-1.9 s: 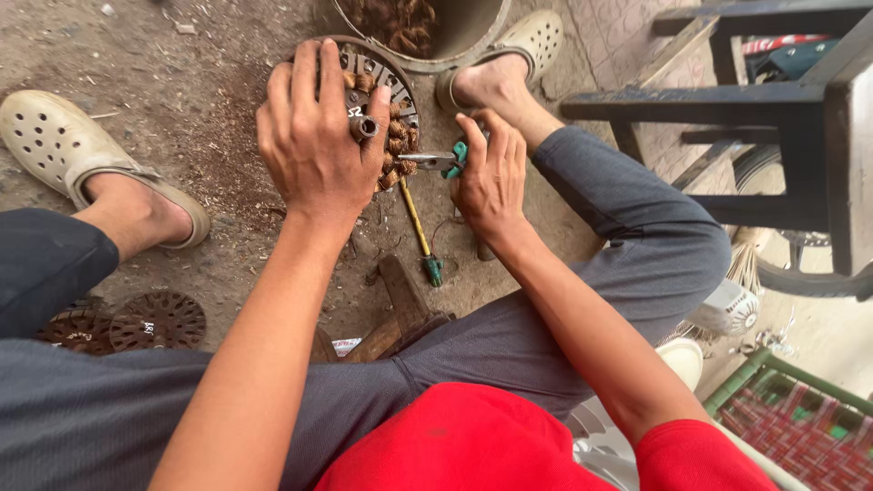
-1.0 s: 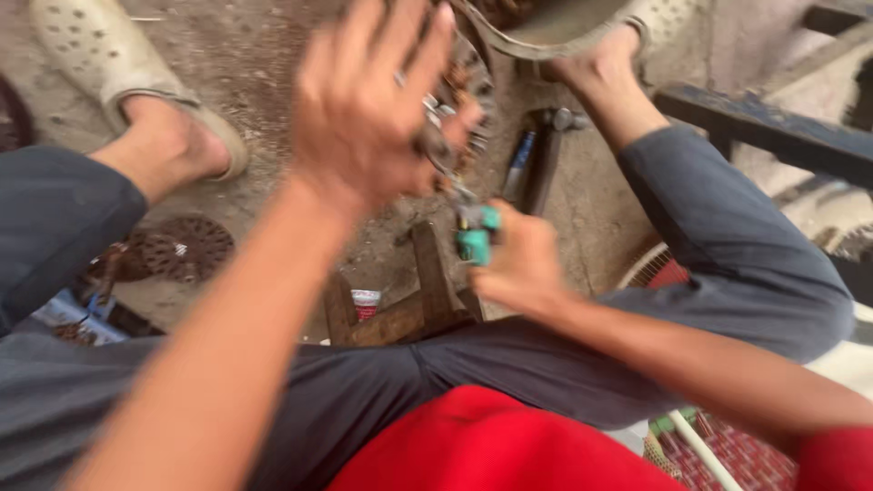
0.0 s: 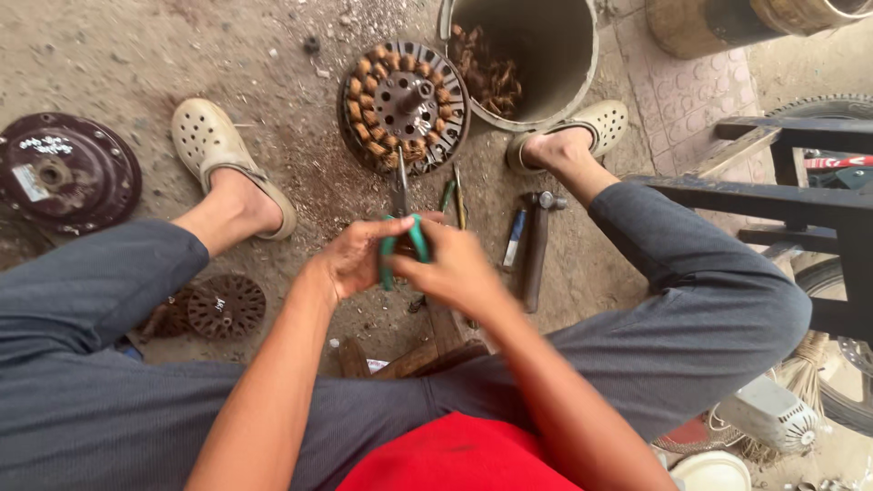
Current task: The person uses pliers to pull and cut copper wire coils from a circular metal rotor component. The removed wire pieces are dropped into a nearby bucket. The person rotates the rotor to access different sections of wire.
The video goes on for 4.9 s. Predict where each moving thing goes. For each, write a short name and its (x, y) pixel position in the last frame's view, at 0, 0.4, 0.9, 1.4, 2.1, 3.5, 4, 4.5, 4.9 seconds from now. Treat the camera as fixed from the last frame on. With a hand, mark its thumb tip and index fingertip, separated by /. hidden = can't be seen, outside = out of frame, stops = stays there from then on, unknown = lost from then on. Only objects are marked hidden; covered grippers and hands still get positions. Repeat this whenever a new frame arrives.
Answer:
green-handled pliers: (404, 221) (413, 218) (407, 218) (407, 223) (400, 215) (410, 200) (396, 200) (422, 156) (388, 173)
small bundle of copper wire: hidden hidden hidden hidden hidden (421, 130) (421, 130) (408, 106) (380, 113)
left hand: (408, 219)/(433, 229) (381, 233)/(416, 249) (437, 250)/(413, 254) (446, 251)/(420, 252) (431, 242)/(418, 250) (423, 230)/(426, 215) (416, 238)/(377, 211) (388, 187)/(415, 192) (390, 217)/(405, 208)
right hand: (392, 262)/(404, 235) (399, 115)/(394, 31) (377, 90)/(360, 43) (399, 77)/(371, 37) (396, 70)/(399, 68) (405, 64)/(398, 39) (410, 67)/(399, 31) (413, 62)/(407, 13) (415, 60)/(411, 6)

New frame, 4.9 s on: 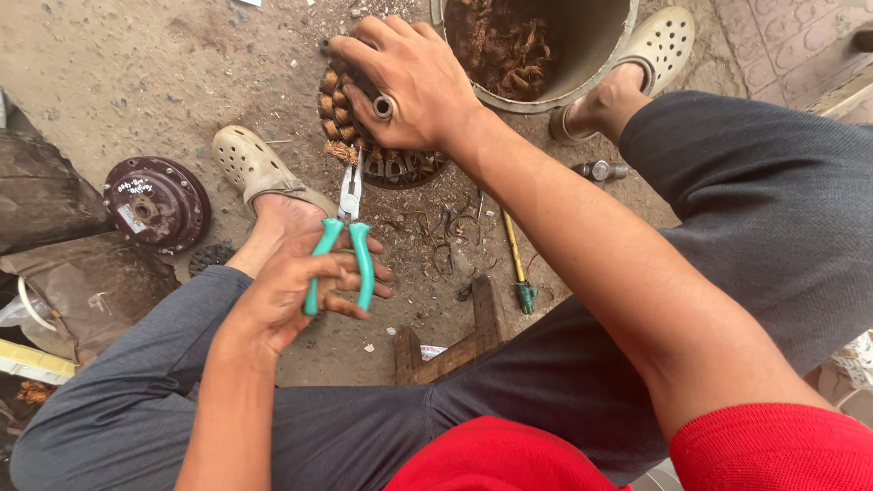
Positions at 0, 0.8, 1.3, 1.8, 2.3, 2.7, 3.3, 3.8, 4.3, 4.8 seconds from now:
green-handled pliers: (346, 218) (316, 227) (319, 216) (326, 212) (329, 223) (340, 230) (351, 230) (353, 232) (332, 233) (281, 269)
round metal rotor with copper coils: (386, 123) (388, 126) (380, 128) (380, 135) (376, 141) (367, 129) (353, 130) (360, 134) (356, 118) (348, 136)
small bundle of copper wire: (341, 153) (349, 161) (352, 162) (354, 159) (358, 170) (365, 180) (374, 180) (365, 181) (362, 188) (296, 217)
left hand: (347, 266)/(374, 246) (320, 276)/(274, 205) (318, 249)/(275, 191) (317, 234)/(304, 217) (299, 271)/(310, 255) (318, 285)/(330, 264) (360, 262)/(356, 252) (380, 273)/(350, 256) (329, 295)/(336, 286) (302, 328)/(303, 320)
right hand: (358, 96)/(338, 44) (356, 97)/(338, 45) (358, 102)/(336, 49) (360, 105)/(338, 56) (356, 114)/(334, 69) (357, 123)/(330, 76) (362, 127)/(327, 79) (361, 121)/(335, 79) (369, 128)/(333, 83) (362, 126)/(331, 84)

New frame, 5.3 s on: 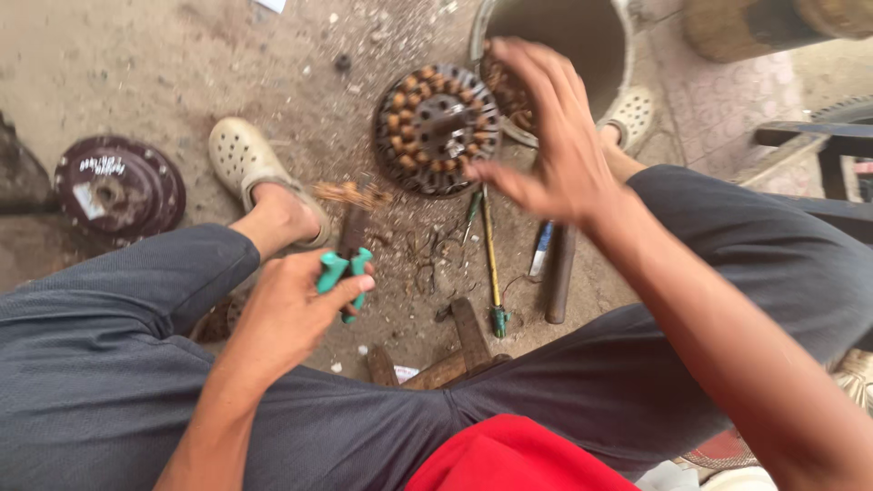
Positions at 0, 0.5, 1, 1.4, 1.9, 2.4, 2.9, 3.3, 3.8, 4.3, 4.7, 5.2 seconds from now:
green-handled pliers: (348, 255) (447, 292) (448, 325) (427, 248) (474, 253) (582, 186) (625, 190) (624, 196) (518, 238) (519, 233) (513, 234) (511, 229)
round metal rotor with copper coils: (436, 131) (436, 131) (436, 131) (436, 131) (436, 131) (422, 158) (420, 175) (428, 186) (421, 165) (425, 170) (415, 165) (412, 156)
small bundle of copper wire: (351, 195) (481, 241) (661, 166) hidden hidden hidden hidden hidden hidden hidden hidden hidden
left hand: (368, 283)/(362, 281) (430, 339)/(466, 317) (427, 369)/(472, 345) (426, 292)/(435, 269) (464, 308)/(469, 264) (413, 150)/(411, 84) (418, 145)/(412, 133) (428, 164)/(413, 148) (428, 154)/(419, 138) (383, 135)/(403, 114) (398, 102)/(357, 70) (405, 101)/(361, 82)
right hand: (455, 181)/(482, 62) (468, 313)/(437, 223) (607, 189)/(604, 144) (528, 211)/(534, 152) (448, 266)/(445, 264) (581, 236)/(562, 204) (616, 238)/(608, 188) (612, 250)/(600, 199) (550, 285)/(521, 222) (537, 268)/(517, 216) (521, 264)/(513, 218) (504, 240)/(509, 226)

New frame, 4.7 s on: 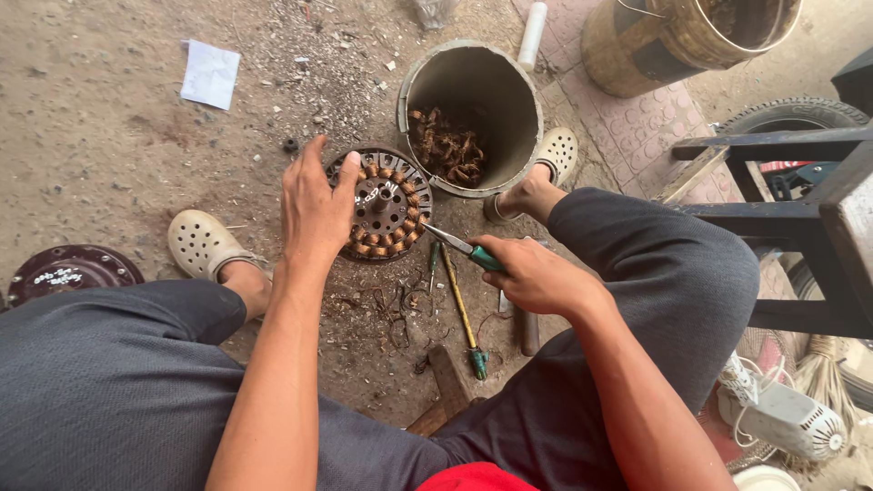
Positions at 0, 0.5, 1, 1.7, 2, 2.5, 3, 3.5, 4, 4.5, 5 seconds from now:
green-handled pliers: (473, 252) (471, 249) (474, 253) (522, 208) (462, 307) (445, 271) (444, 246) (506, 224) (454, 230) (440, 221) (466, 270)
left hand: (354, 156)/(317, 135) (360, 154)/(323, 145) (361, 156)/(325, 147) (360, 157)/(323, 146) (361, 154)/(325, 146) (364, 159)/(329, 149) stops
right hand: (484, 277)/(471, 239) (466, 259)/(470, 247) (472, 267)/(476, 261) (508, 252)/(521, 237) (468, 294)/(478, 281) (455, 294)/(463, 269) (446, 272)/(452, 259) (445, 224)/(466, 222) (444, 231)/(454, 218) (453, 245)/(452, 225) (465, 304)/(456, 282)

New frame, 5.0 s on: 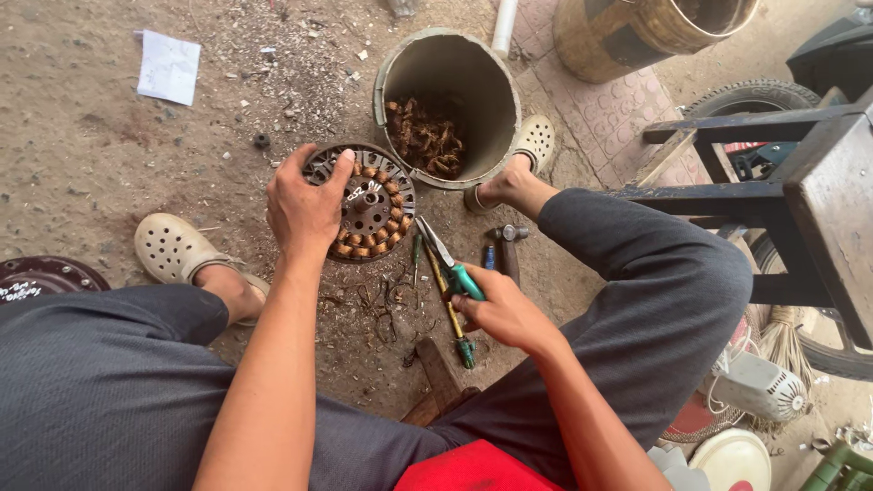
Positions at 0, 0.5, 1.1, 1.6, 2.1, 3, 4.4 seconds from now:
green-handled pliers: (453, 269) (452, 264) (452, 254) (444, 265) (452, 248) (453, 253) (462, 237)
left hand: (348, 158)/(313, 149) (348, 156)/(314, 150) (353, 159)/(319, 152) (349, 159)/(314, 151) (379, 189)/(315, 148) stops
right hand: (454, 303)/(444, 281) (458, 287)/(449, 255) (463, 278)/(466, 262) (444, 275)/(441, 299) (462, 277)/(468, 267) (455, 270)/(458, 284) (465, 258)/(469, 275)

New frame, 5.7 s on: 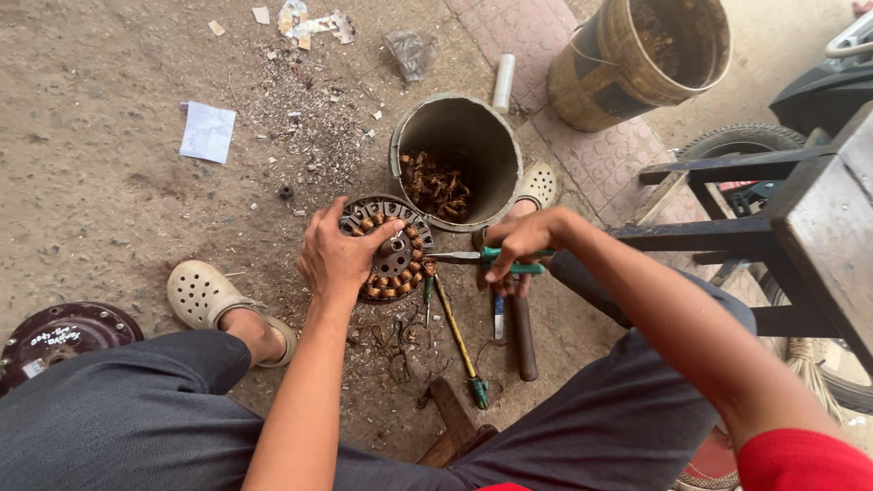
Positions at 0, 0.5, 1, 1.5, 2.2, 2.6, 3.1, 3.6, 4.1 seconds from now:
green-handled pliers: (482, 258) (482, 267) (479, 251) (479, 284) (493, 266) (500, 251) (536, 228) (534, 244) (451, 280)
right hand: (491, 282)/(485, 288) (487, 290)/(486, 281) (487, 252)/(478, 243) (484, 295)/(473, 271) (505, 307)/(499, 258) (505, 268)/(508, 245) (486, 256)/(506, 247) (485, 267)/(499, 244) (467, 298)/(476, 288)

